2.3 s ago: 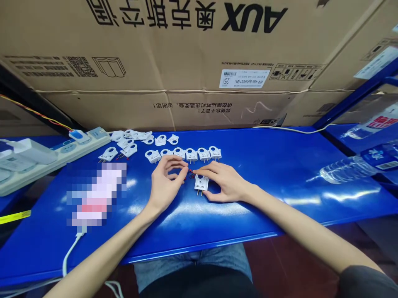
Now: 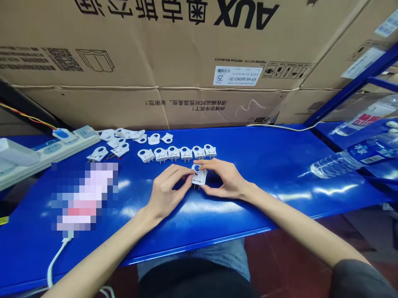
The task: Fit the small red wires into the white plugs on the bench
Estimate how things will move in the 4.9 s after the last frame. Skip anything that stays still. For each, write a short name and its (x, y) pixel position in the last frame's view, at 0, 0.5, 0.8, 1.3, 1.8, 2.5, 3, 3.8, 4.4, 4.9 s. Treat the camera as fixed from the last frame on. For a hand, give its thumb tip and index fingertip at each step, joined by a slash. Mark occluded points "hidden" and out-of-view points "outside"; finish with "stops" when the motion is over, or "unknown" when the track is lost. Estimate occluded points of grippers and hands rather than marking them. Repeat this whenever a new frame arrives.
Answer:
white plug with ring top: (199, 175) (214, 152) (224, 149) stops
white plug with ring top: (210, 150) (210, 150) (210, 150) (210, 150) (211, 153) (198, 178) (201, 178) (201, 178) (202, 181) (201, 183)
small red wire piece: (195, 174) (188, 170) (189, 173) (188, 174) (186, 174) (189, 175) (192, 176) (195, 178) (198, 180) (198, 176)
left hand: (192, 176)/(197, 174) (188, 174)/(193, 165) (191, 177)/(192, 169) (188, 177)/(191, 175) (185, 176)/(188, 172) (189, 176)/(191, 178) (191, 177)/(192, 177) (195, 181)/(194, 182) (199, 182)/(197, 177) (197, 178)/(197, 178)
right hand: (203, 186)/(198, 170) (218, 161)/(213, 144) (228, 153)/(221, 142) (214, 162)/(210, 142) (214, 162)/(209, 145) (200, 186)/(197, 174) (200, 189)/(197, 167) (207, 176)/(206, 175) (206, 175)/(205, 175) (203, 179)/(200, 175)

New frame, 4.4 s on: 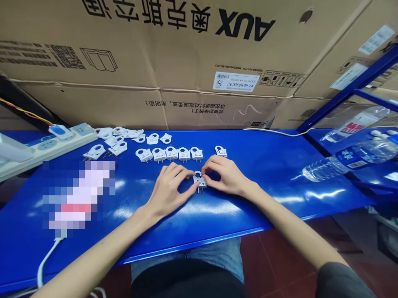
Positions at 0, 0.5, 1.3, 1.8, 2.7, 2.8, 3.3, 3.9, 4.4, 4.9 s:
white plug with ring top: (200, 180) (199, 182) (197, 180) (198, 171) (198, 170) (197, 171) (197, 172) (205, 158) (210, 150) (208, 149)
small red wire piece: (195, 180) (196, 176) (193, 174) (193, 171) (194, 172) (193, 172) (194, 174) hidden hidden (183, 174)
left hand: (197, 181)/(195, 176) (194, 177)/(195, 177) (191, 176)/(194, 174) (189, 175)/(193, 172) (190, 175)/(192, 172) (190, 175)/(193, 173) (190, 176)/(194, 174) (185, 172)/(191, 165) (186, 173)/(186, 171) (178, 175)/(182, 174)
right hand: (204, 174)/(203, 175) (200, 178)/(198, 175) (201, 188)/(195, 173) (200, 179)/(199, 166) (200, 177)/(198, 165) (200, 178)/(198, 165) (200, 179)/(197, 167) (206, 166)/(207, 153) (210, 157)/(211, 144) (206, 162)/(202, 150)

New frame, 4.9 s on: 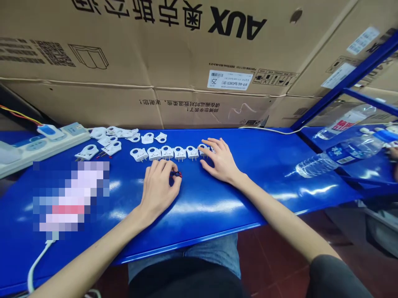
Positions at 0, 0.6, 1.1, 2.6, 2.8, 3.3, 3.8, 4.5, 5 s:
white plug with ring top: (192, 151) (192, 167) (191, 168) (190, 168) stops
small red wire piece: (178, 174) (181, 173) stops
left hand: (174, 174)/(177, 173) (179, 175)/(181, 175) (179, 172)/(182, 173) (182, 173)/(185, 172) (182, 172)/(186, 171) (183, 172)/(185, 172) (183, 172)/(183, 174) (182, 172)/(185, 167) (181, 175)/(188, 166)
right hand: (202, 161)/(198, 149) (198, 175)/(194, 171) (199, 176)/(195, 173) (198, 176)/(193, 173) (198, 175)/(192, 173) (197, 176)/(193, 174) (196, 177)/(192, 175) (197, 175)/(193, 174) (197, 174)/(192, 171)

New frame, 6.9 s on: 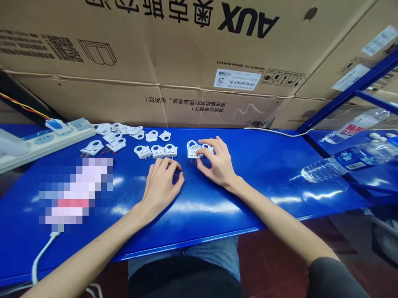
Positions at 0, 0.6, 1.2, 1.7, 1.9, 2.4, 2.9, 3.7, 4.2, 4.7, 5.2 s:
white plug with ring top: (193, 150) (187, 159) (184, 163) (183, 154) stops
white plug with ring top: (170, 150) (170, 150) (170, 150) (170, 150) (170, 150) (170, 150) (176, 144) (188, 162) (184, 166) (188, 161) (187, 162)
small red wire piece: (178, 171) (184, 164) (182, 166) hidden hidden hidden hidden (182, 168) (184, 167) (183, 164) (180, 163)
left hand: (181, 172)/(182, 171) (181, 166)/(181, 166) (180, 167)/(184, 165) (173, 169)/(178, 163) (175, 172)/(176, 173) (175, 174)/(175, 177) (177, 173)/(176, 175) (180, 168)/(182, 170) (181, 167)/(185, 165) (180, 164)/(182, 164) (178, 163)/(179, 163)
right hand: (200, 158)/(195, 156) (197, 166)/(192, 163) (193, 169)/(188, 166) (188, 160)/(187, 157) (187, 157)/(186, 154) (178, 157)/(175, 150) (182, 154)/(178, 149) (196, 169)/(189, 166) (191, 174)/(187, 170) (194, 170)/(193, 167) (194, 169)/(192, 167)

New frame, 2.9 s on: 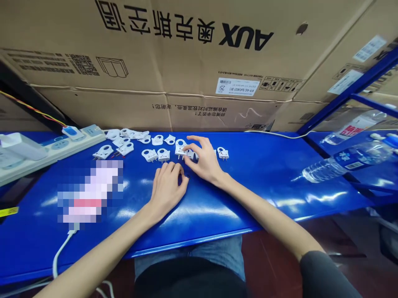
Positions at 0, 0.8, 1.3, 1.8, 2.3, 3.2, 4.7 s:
white plug with ring top: (182, 147) (193, 163) (190, 168) (194, 163) (192, 163) stops
left hand: (183, 174)/(182, 176) (186, 169)/(188, 171) (187, 168)/(190, 166) (186, 166)/(188, 165) (184, 165)/(185, 165) (183, 165)/(184, 166) (188, 171)/(189, 167)
right hand: (187, 156)/(184, 152) (201, 170)/(195, 168) (196, 175)/(192, 171) (199, 171)/(198, 168) (199, 171)/(197, 169) (194, 175)/(192, 173) (195, 171)/(192, 168)

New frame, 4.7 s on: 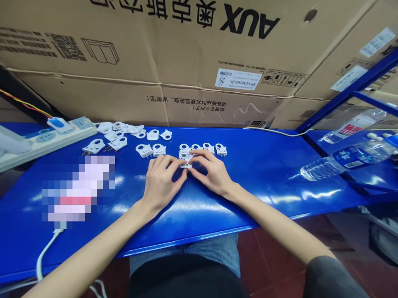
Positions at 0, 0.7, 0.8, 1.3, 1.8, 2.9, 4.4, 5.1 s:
white plug with ring top: (186, 161) (172, 153) (171, 153) (172, 152) stops
white plug with ring top: (159, 149) (159, 149) (159, 149) (159, 149) (159, 149) (192, 161) (193, 159) (195, 157)
small red wire piece: (185, 167) (172, 176) (172, 176) hidden hidden (188, 166) (180, 161) (180, 167)
left hand: (184, 167)/(185, 163) (171, 158)/(172, 156) (171, 158)/(172, 156) (172, 159)/(174, 157) (168, 159)/(172, 152) (184, 168)/(189, 164) (176, 163)/(182, 159) (178, 166)/(181, 164)
right hand: (191, 168)/(188, 164) (191, 169)/(186, 167) (191, 169)/(186, 167) (192, 169)/(185, 161) (192, 171)/(183, 162) (195, 168)/(191, 143) (197, 167)/(190, 148) (199, 165)/(194, 146)

